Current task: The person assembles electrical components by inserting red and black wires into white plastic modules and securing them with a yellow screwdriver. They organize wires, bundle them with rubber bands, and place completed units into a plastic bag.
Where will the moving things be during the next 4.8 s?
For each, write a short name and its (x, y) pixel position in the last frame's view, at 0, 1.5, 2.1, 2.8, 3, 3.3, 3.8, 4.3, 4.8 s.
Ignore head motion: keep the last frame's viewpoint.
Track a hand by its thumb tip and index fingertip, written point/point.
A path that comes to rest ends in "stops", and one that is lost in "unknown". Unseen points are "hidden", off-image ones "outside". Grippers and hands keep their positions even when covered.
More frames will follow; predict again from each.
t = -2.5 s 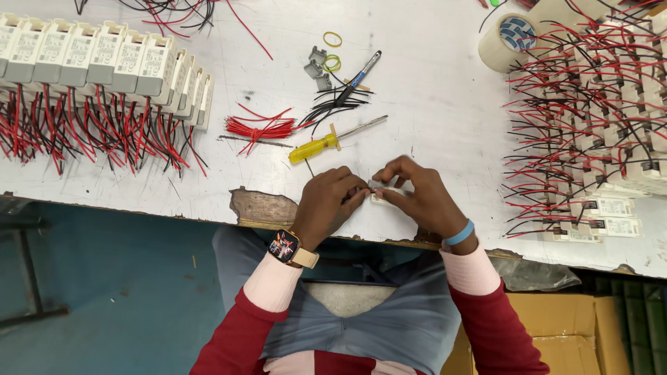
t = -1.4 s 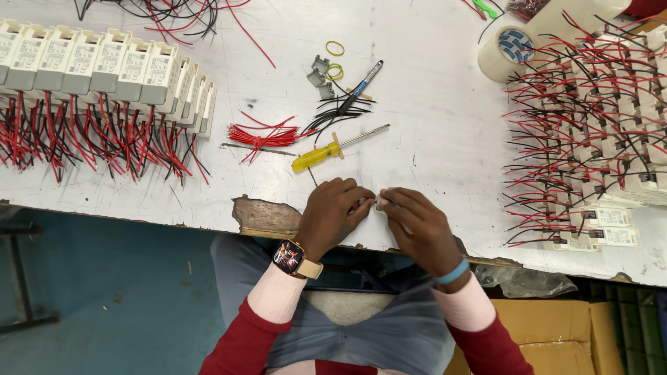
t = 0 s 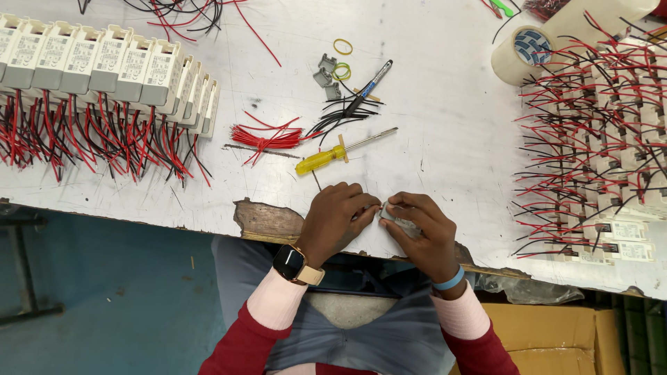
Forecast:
white module with grey cap and wires: (396, 217) (403, 204) (365, 220) (366, 218) (338, 188) (13, 23) outside (107, 22) hidden
left hand: (377, 210)/(376, 206) (386, 212)/(374, 198) (382, 235)/(373, 206) (381, 232)/(360, 215) (359, 198)/(337, 168) outside outside (132, 45)/(93, 3) (352, 167)/(349, 145)
right hand: (383, 221)/(390, 206) (391, 210)/(414, 180) (351, 152)/(346, 145) (392, 138)/(382, 132) (462, 170)/(454, 167) (429, 185)/(428, 181) (419, 180)/(416, 175) (416, 177)/(415, 173) (440, 203)/(444, 197)

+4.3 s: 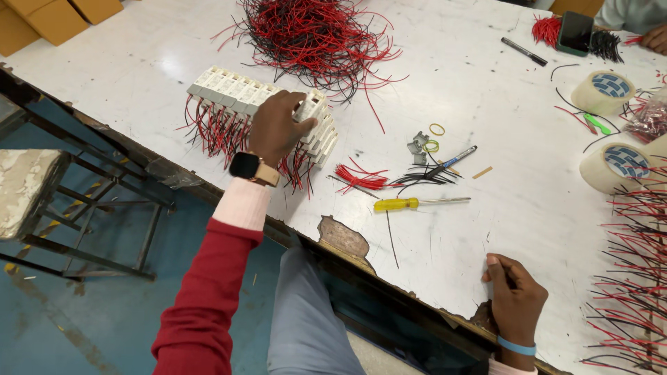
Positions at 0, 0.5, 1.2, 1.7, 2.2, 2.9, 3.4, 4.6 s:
white module with grey cap and wires: (308, 107) hidden hidden hidden hidden (307, 133) stops
white module with red and black wires: hidden hidden outside (569, 302) (575, 293) (575, 293) (575, 293) (456, 245)
white module with red and black wires: hidden hidden outside (573, 321) (603, 324) (603, 324) (603, 324) (445, 286)
white module with red and black wires: hidden hidden hidden hidden hidden (469, 255) (443, 252) (442, 277)
white module with red and black wires: hidden hidden hidden hidden outside (537, 301) (523, 281) (539, 284)
left hand: (314, 120)/(305, 99) (431, 226)/(433, 208) (458, 285)/(458, 273) (452, 280)/(453, 270) (543, 331)/(543, 286) (461, 268)/(466, 243) (430, 262)/(438, 249) (436, 251)/(444, 244)
right hand: (491, 259)/(491, 256) (512, 287)/(517, 281) outside (527, 309)/(571, 296) outside (524, 298)/(554, 302) (514, 286)/(530, 289) (436, 297)/(455, 271)

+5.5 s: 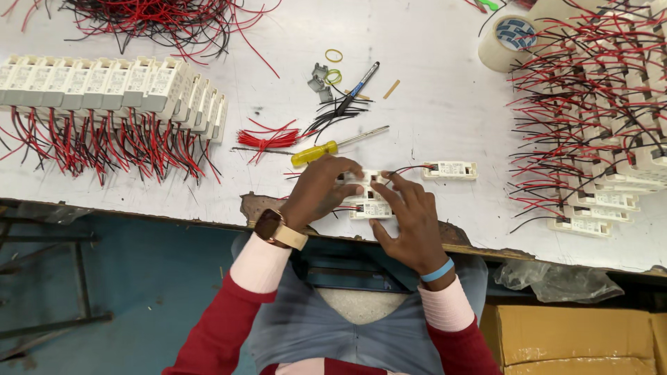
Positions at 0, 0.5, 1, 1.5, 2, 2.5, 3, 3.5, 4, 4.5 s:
white module with red and black wires: (373, 178) (385, 178) (383, 183) (379, 178) (377, 176) (377, 174) (371, 174) (379, 161) (379, 161) (362, 164)
small grey plastic cap: hidden hidden hidden (370, 168) (365, 173) (362, 172) (358, 174) (370, 168) (361, 168) (352, 169)
left hand: (363, 191)/(360, 175) (360, 183)/(364, 158) (340, 95)/(335, 96) (350, 177)/(354, 170) (349, 173)/(348, 170) (352, 177)/(350, 175) (349, 178)/(345, 176) (339, 182)/(340, 179) (336, 181)/(337, 180) (328, 178)/(329, 168)
right hand: (375, 225)/(376, 188) (379, 224)/(375, 191) (378, 228)/(378, 196) (367, 173)/(368, 151) (371, 184)/(360, 166) (366, 183)/(361, 168) (377, 184)/(355, 175) (316, 111)/(316, 102) (307, 109)/(308, 100) (377, 180)/(367, 156)

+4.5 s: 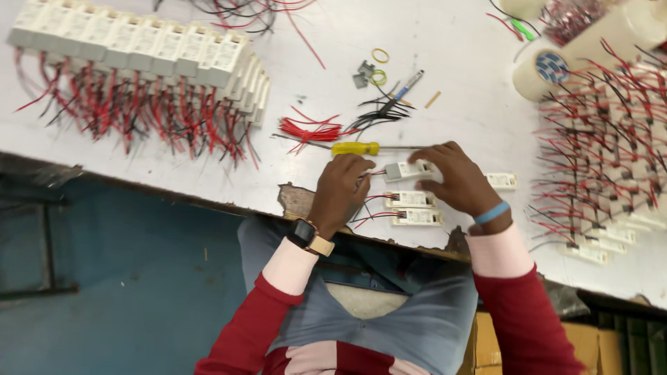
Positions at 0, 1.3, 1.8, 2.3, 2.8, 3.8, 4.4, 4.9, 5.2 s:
white module with red and black wires: (410, 170) (263, 104) stops
small grey plastic cap: (393, 172) (258, 119) stops
banded bundle of red wires: (310, 131) (326, 141) (344, 139) (338, 139) (331, 144) (354, 156) (373, 159) (369, 164) (388, 164)
left hand: (370, 177)/(373, 168) (322, 159)/(314, 136) (336, 158)/(333, 134) (332, 156)/(329, 137) (332, 161)/(324, 145) (333, 154)/(338, 144) (387, 168)/(390, 159) (367, 159)/(377, 145) (371, 159)/(391, 147)
right hand: (416, 186)/(412, 162) (340, 144)/(329, 135) (391, 106)/(378, 101) (341, 162)/(350, 156) (357, 161)/(355, 152) (372, 146)/(361, 172) (384, 191)/(379, 190) (439, 184)/(433, 181) (422, 189)/(424, 176)

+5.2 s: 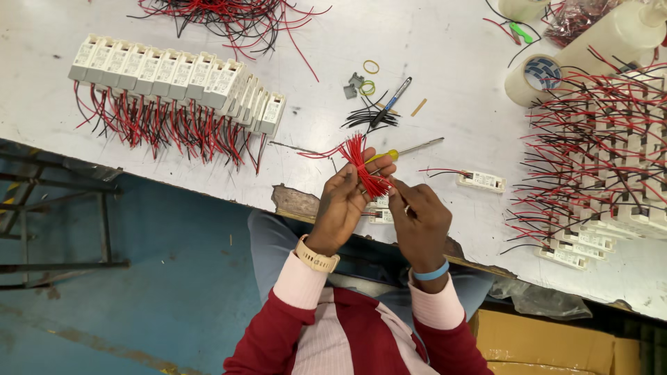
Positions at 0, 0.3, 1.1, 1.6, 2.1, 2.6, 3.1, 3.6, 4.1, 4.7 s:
banded bundle of red wires: (363, 169) (359, 166) (364, 167) (365, 169) (370, 172) (371, 174) (379, 179) (376, 175) (387, 183) (386, 178)
left hand: (349, 164)/(372, 151) (350, 163)/(369, 149) (359, 167)/(379, 153) (359, 168)/(379, 152) (362, 169)/(382, 155) (364, 171)/(384, 157) (373, 183)/(392, 175) (377, 185)/(393, 176) (381, 183)/(407, 181) (386, 188)/(401, 177)
right hand: (393, 192)/(395, 180) (396, 191)/(400, 182) (384, 198)/(388, 190) (387, 200)/(390, 189) (388, 202)/(392, 197) (388, 204)/(392, 201) (398, 194)/(402, 191) (388, 199)/(391, 195) (389, 195)/(393, 188) (386, 201)/(389, 194)

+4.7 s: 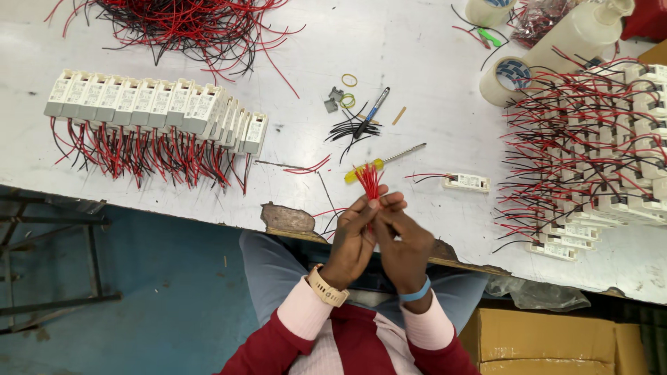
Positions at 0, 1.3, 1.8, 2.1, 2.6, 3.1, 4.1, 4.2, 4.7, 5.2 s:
banded bundle of red wires: (371, 192) (362, 205) (354, 208) (357, 219) (297, 211) (290, 197) (313, 193) (314, 195) (320, 194) (325, 192)
few loose red wires: (307, 168) (307, 168) (307, 168) (307, 168) (301, 166) (326, 165) (320, 193) (346, 175) (355, 222) (356, 222)
left hand: (372, 202)/(386, 188) (362, 203)/(376, 204) (354, 203)/(368, 202) (358, 209)/(375, 205) (291, 193)/(303, 201) (274, 183)/(291, 171) (309, 187)/(331, 160) (307, 187)/(330, 161) (313, 187)/(336, 160) (319, 185)/(336, 159)
right hand: (373, 214)/(375, 206) (361, 150)/(360, 149) (360, 180)/(349, 170) (355, 169)/(333, 179) (318, 171)/(318, 166) (341, 176)/(338, 166) (326, 194)/(327, 189) (348, 185)/(347, 179) (354, 222)/(354, 215) (354, 221)/(356, 214)

